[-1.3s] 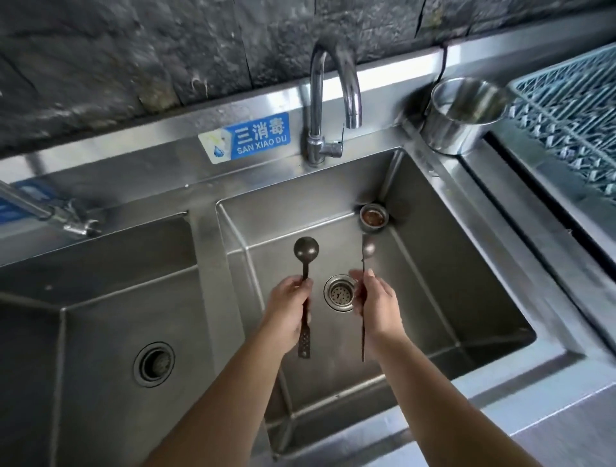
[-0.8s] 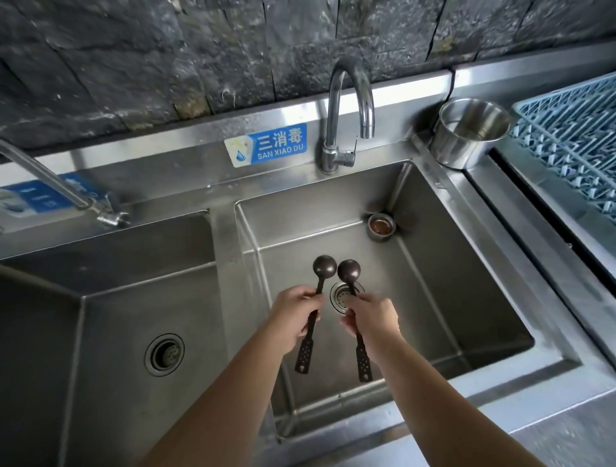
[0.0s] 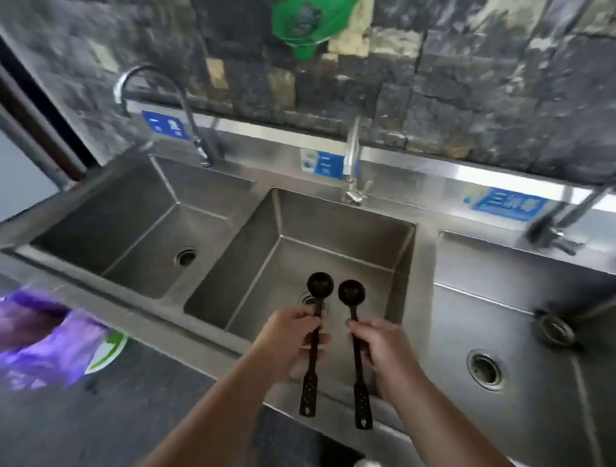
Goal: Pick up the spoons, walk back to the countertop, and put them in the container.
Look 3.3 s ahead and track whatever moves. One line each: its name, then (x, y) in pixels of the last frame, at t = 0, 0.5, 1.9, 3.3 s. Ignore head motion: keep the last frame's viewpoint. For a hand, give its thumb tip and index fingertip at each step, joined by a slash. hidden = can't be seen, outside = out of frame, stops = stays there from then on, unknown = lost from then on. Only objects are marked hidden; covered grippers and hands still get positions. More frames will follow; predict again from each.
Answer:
dark brown long-handled spoon: (315, 344) outside hidden hidden
dark brown long-handled spoon: (357, 353) outside hidden hidden
left hand: (316, 322)/(327, 322) outside unknown
right hand: (345, 323)/(343, 323) outside unknown

